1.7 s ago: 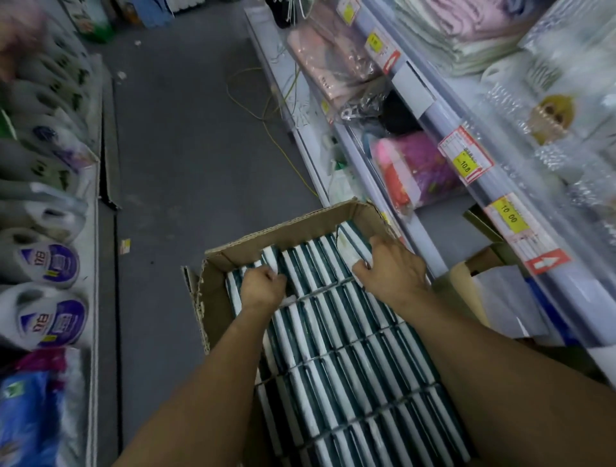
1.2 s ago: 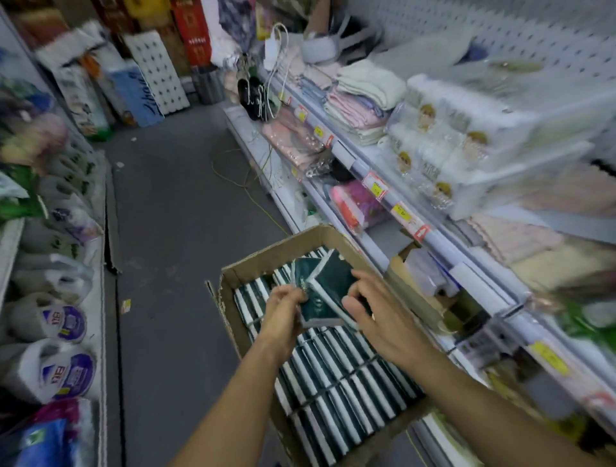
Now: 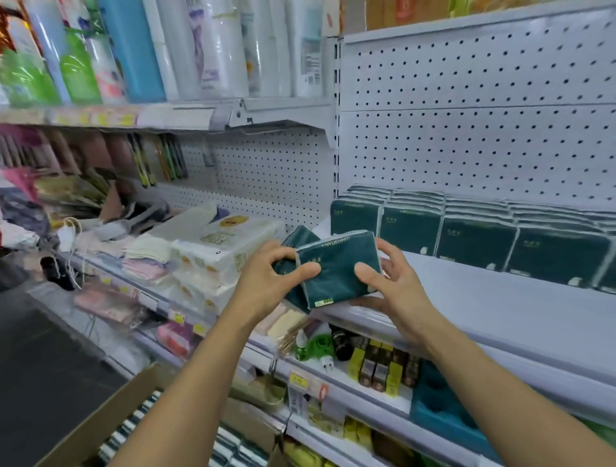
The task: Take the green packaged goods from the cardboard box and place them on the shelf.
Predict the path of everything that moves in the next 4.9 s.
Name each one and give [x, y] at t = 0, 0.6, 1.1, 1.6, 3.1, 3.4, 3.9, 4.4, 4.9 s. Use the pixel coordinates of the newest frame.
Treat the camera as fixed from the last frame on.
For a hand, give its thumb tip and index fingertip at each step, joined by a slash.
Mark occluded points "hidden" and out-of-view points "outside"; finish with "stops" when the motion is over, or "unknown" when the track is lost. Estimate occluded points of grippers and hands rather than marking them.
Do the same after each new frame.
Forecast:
dark green tissue pack: [337, 270] [352, 242] [347, 226] stops
dark green tissue pack: [295, 260] [299, 219] [295, 216] [326, 250] [402, 236] stops
left hand: [318, 266]/[301, 273] [308, 226]/[302, 213] [294, 222]/[280, 192] [321, 250]/[330, 223] [360, 228]/[339, 186] [333, 241]/[321, 208] [221, 366]/[199, 326] [112, 446]/[85, 424] outside
right hand: [351, 265]/[362, 245] [367, 246]/[383, 250] [359, 230]/[375, 230] [321, 252]/[327, 206] [403, 233]/[413, 207] [366, 239]/[375, 214] [238, 353]/[234, 317] [158, 410]/[156, 389] [125, 441]/[128, 439]

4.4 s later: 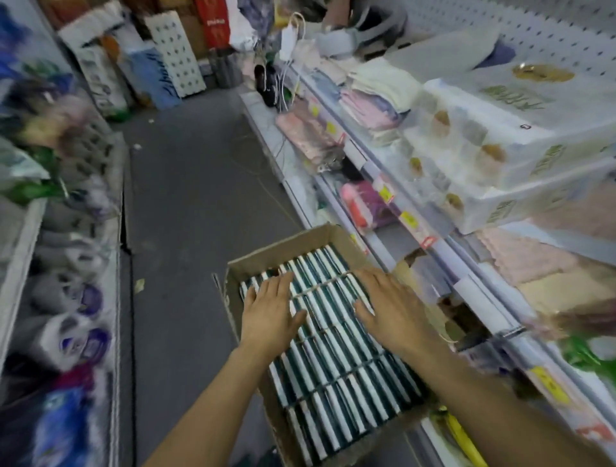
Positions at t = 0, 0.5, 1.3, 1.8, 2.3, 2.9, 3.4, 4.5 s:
dark green tissue pack: [300, 272] [300, 272] [287, 274] [306, 290] [485, 415] hidden hidden hidden
dark green tissue pack: hidden [267, 280] [268, 277] [286, 297] [437, 433] hidden hidden hidden
left hand: [305, 303]/[287, 267] [278, 291]/[263, 277] [271, 284]/[255, 278] [290, 300]/[282, 305] [466, 408]/[463, 390] unknown
right hand: [356, 300]/[356, 274] [301, 282]/[302, 280] [294, 283]/[302, 286] [314, 305]/[319, 313] [491, 448]/[518, 395] unknown

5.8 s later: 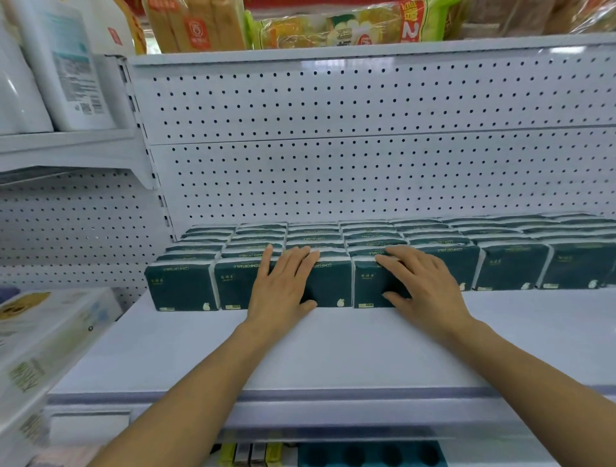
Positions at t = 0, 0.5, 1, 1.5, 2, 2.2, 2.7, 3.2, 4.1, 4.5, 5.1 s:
dark green tissue pack: hidden hidden hidden hidden outside outside outside outside outside outside [430, 358]
dark green tissue pack: hidden hidden hidden hidden hidden hidden outside outside outside outside [393, 401]
left hand: [312, 303]/[312, 253] [318, 295]/[313, 244] [251, 394]/[210, 347] outside outside outside outside outside outside outside [411, 369]/[393, 377]
right hand: [389, 294]/[382, 257] [381, 292]/[377, 250] [306, 366]/[304, 318] outside outside outside outside outside outside outside [453, 349]/[448, 298]

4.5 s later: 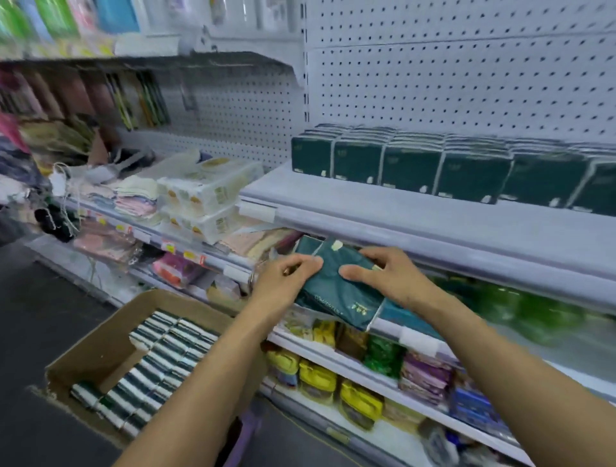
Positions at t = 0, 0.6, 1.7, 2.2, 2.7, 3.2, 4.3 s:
dark green tissue pack: [345, 284] [473, 206] [544, 192] [539, 188] stops
dark green tissue pack: [310, 270] [434, 199] [502, 179] [554, 200] outside outside outside
left hand: [319, 257]/[325, 266] [457, 198]/[441, 201] [500, 181]/[487, 149] [555, 208]/[550, 189] [592, 184]/[584, 167] [527, 212]/[548, 160] [436, 246]/[415, 203]
right hand: [339, 267]/[343, 268] [495, 190]/[513, 166] [561, 184]/[598, 171] [534, 221]/[536, 172] outside outside [476, 240]/[479, 203]

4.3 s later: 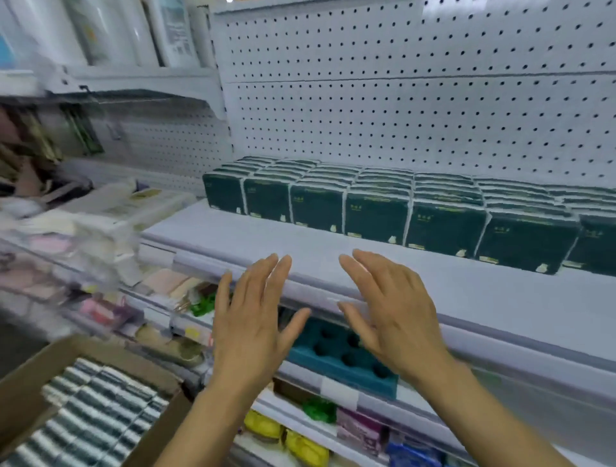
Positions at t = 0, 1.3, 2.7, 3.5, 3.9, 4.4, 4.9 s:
dark green tissue pack: hidden hidden [16, 374] [80, 323] [207, 294] [439, 345] outside
dark green tissue pack: hidden hidden [8, 400] [35, 345] [144, 327] [381, 344] [567, 282]
left hand: [305, 306]/[283, 258] outside [13, 401]/[13, 395] [40, 333]/[62, 326] [155, 315]/[166, 300] [399, 351]/[378, 309] [559, 274]/[526, 254]
right hand: [345, 298]/[347, 257] [39, 400]/[43, 384] [31, 383]/[33, 383] [78, 306]/[84, 311] [219, 282]/[219, 283] [476, 325]/[474, 315] outside

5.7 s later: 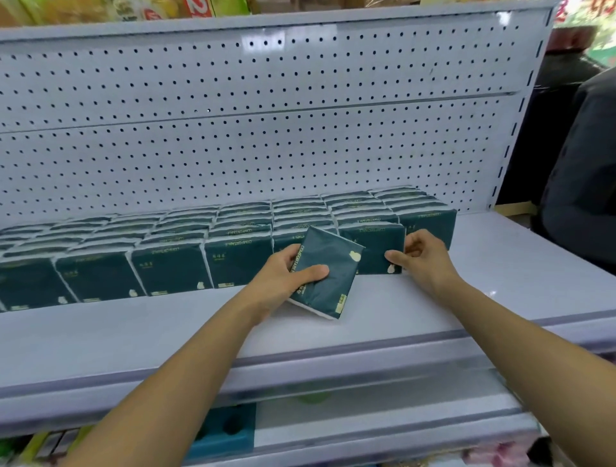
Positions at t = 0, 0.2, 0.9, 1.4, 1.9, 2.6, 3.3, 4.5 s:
dark green tissue pack: [325, 272] [347, 272] [459, 264] [442, 238] [442, 239] [442, 239] hidden hidden
left hand: [330, 269]/[324, 254] [345, 277]/[339, 242] [387, 243]/[375, 218] [375, 257]/[367, 209] [381, 253]/[370, 205] [282, 345]/[240, 301] outside outside
right hand: [386, 254]/[401, 249] [405, 235]/[415, 222] [463, 270]/[455, 240] [447, 242]/[440, 217] [447, 236]/[442, 209] [319, 322]/[312, 274] outside outside

